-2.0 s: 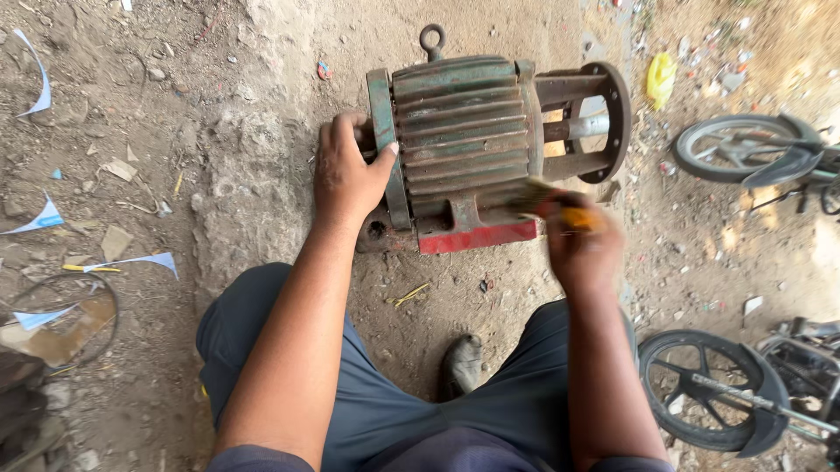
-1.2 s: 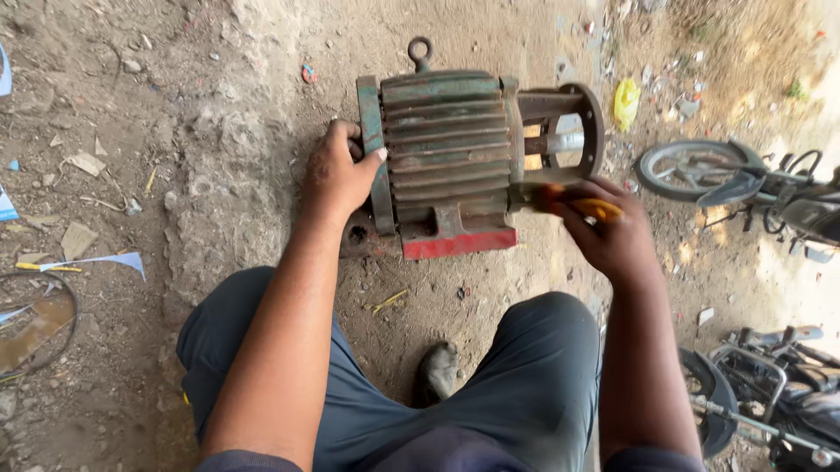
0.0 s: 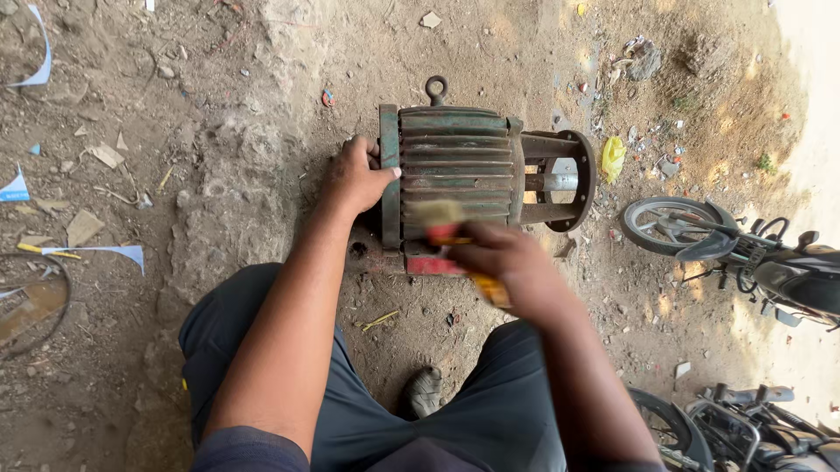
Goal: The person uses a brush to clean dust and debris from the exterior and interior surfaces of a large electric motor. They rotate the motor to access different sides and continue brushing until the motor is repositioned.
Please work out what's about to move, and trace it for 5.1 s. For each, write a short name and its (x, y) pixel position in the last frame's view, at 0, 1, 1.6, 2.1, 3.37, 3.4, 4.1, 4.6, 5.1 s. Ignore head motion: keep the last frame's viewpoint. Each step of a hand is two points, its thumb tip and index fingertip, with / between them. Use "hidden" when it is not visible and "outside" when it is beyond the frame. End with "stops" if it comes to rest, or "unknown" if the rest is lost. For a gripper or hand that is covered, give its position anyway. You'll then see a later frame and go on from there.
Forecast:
paintbrush with yellow handle and red band: (459, 249) (544, 152) (443, 160) (446, 187) (435, 215) (423, 221) (465, 209) (479, 218) (370, 281)
left hand: (396, 175)/(375, 160) (393, 165)/(383, 154) (368, 160)/(381, 152) (370, 169)/(380, 154) (400, 170)/(391, 151) (401, 170)/(392, 152) (393, 174)/(378, 161) (339, 273)/(327, 262) (376, 285)/(361, 289)
right hand: (479, 260)/(458, 244) (491, 167)/(490, 155) (434, 166)/(437, 158) (442, 192)/(438, 188) (426, 222)/(436, 225) (421, 224)/(430, 226) (455, 205)/(459, 211) (473, 219)/(465, 216) (389, 332)/(394, 318)

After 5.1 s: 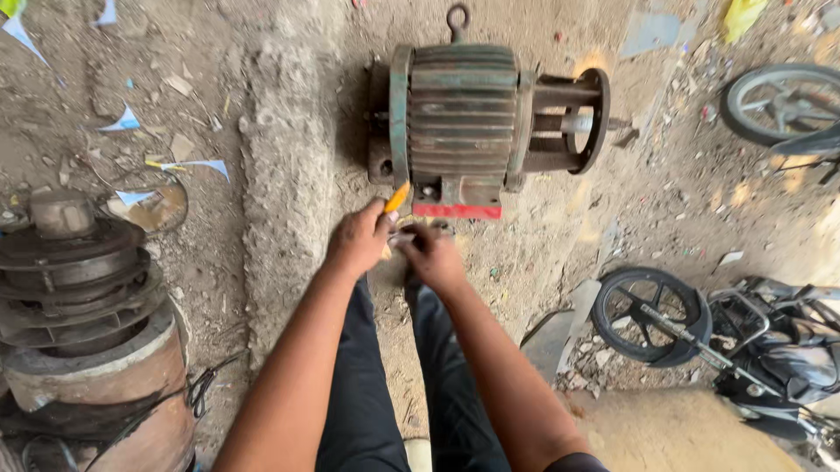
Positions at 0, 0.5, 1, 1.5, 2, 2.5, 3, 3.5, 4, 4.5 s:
paintbrush with yellow handle and red band: (388, 210) (398, 211) (385, 209) (398, 216) (383, 213) (327, 264) (271, 260) (359, 233) (388, 205) (386, 188)
left hand: (391, 216)/(382, 214) (411, 201)/(407, 207) (418, 194)/(416, 203) (418, 206)/(413, 215) (387, 214)/(382, 216) (339, 241)/(349, 252) (280, 238)/(282, 250) (366, 235)/(356, 234) (418, 203)/(416, 206) (421, 197)/(418, 203)
right hand: (405, 246)/(410, 234) (486, 169)/(520, 148) (487, 173)/(523, 150) (487, 172)/(523, 150) (485, 173)/(522, 151) (391, 230)/(392, 196) (377, 205)/(367, 191) (440, 236)/(442, 222) (485, 167)/(526, 139) (482, 167)/(524, 138)

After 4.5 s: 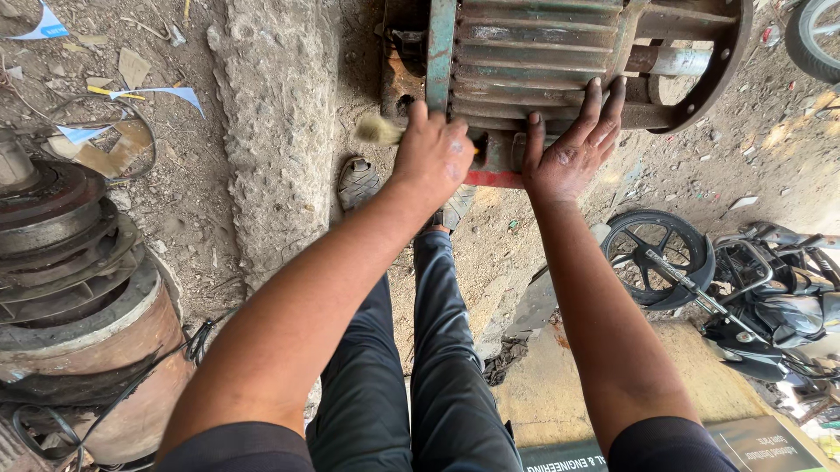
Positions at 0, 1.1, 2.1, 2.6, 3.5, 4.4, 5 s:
paintbrush with yellow handle and red band: (407, 136) (396, 165) (452, 171) (475, 186) (452, 183) (567, 179) (580, 194)
left hand: (451, 151)/(446, 156) (418, 166)/(412, 160) (336, 259)/(327, 242) (383, 303)/(380, 298) (376, 307)/(368, 308) (382, 295)/(373, 296) (404, 274)/(394, 270)
right hand: (534, 115)/(599, 80) (527, 115)/(591, 80) (446, 167)/(449, 154) (458, 179)/(456, 172) (470, 187)/(455, 179) (552, 173)/(556, 160) (556, 184)/(562, 171)

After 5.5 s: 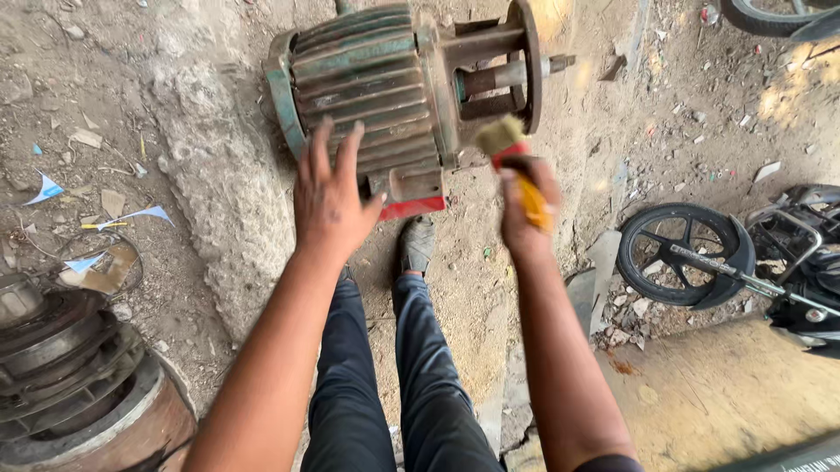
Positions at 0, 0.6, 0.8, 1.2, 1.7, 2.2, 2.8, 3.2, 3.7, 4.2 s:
paintbrush with yellow handle and red band: (518, 174) (496, 129) (497, 74) (480, 87) (511, 138) (479, 103) (473, 129) (504, 156) (479, 166) (496, 166)
left hand: (383, 196)/(357, 119) (381, 161)/(352, 79) (388, 163)/(351, 77) (408, 167)/(350, 78) (401, 173)/(343, 85) (397, 175)/(355, 82) (375, 171)/(350, 84) (363, 169)/(357, 91) (374, 157)/(358, 80) (369, 171)/(359, 94)
right hand: (495, 173)/(497, 161) (484, 137)/(482, 122) (502, 116)/(495, 91) (497, 114)/(494, 93) (493, 135)/(488, 119) (483, 110)/(486, 108) (476, 142)/(477, 130) (492, 154)/(493, 148) (472, 178)/(487, 169) (479, 170)/(488, 171)

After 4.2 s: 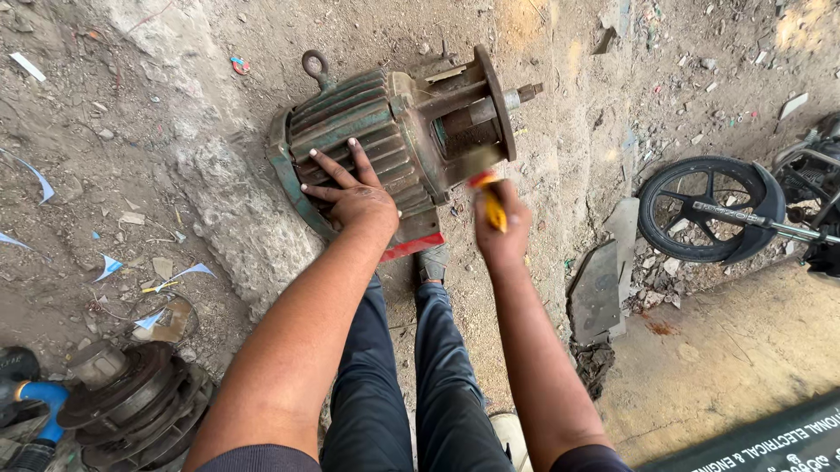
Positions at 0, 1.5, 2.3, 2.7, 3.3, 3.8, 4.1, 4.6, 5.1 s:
paintbrush with yellow handle and red band: (487, 190) (481, 181) (481, 202) (474, 196) (462, 201) (488, 190) (471, 189) (496, 194) (492, 193)
left hand: (374, 213)/(353, 147) (382, 209)/(345, 140) (399, 215)/(339, 142) (389, 218)/(350, 158) (392, 216)/(347, 146) stops
right hand: (472, 196)/(480, 195) (471, 177)/(481, 178) (461, 211)/(463, 201) (466, 204)/(470, 190) (459, 210)/(462, 196) (472, 186)/(472, 179) (464, 190)/(464, 186) (480, 191)/(482, 185) (471, 193)/(476, 184)

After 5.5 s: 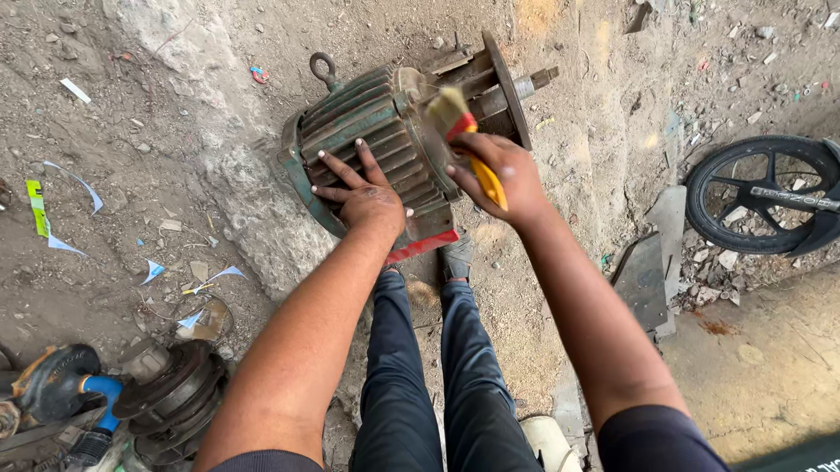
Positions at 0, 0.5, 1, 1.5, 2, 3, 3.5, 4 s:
paintbrush with yellow handle and red band: (470, 144) (455, 142) (475, 115) (467, 100) (474, 117) (424, 74) (457, 90) (321, 127)
left hand: (401, 216)/(362, 154) (397, 210)/(358, 144) (413, 210)/(357, 143) (384, 197)/(360, 139) (403, 203)/(358, 141) (389, 208)/(375, 134) (385, 210)/(378, 134) (440, 222)/(401, 175)
right hand: (450, 172)/(458, 150) (453, 164)/(463, 137) (459, 123)/(462, 114) (451, 110)/(456, 96) (460, 129)/(469, 117) (416, 98)/(419, 86) (432, 115)/(442, 104) (328, 141)/(324, 130)

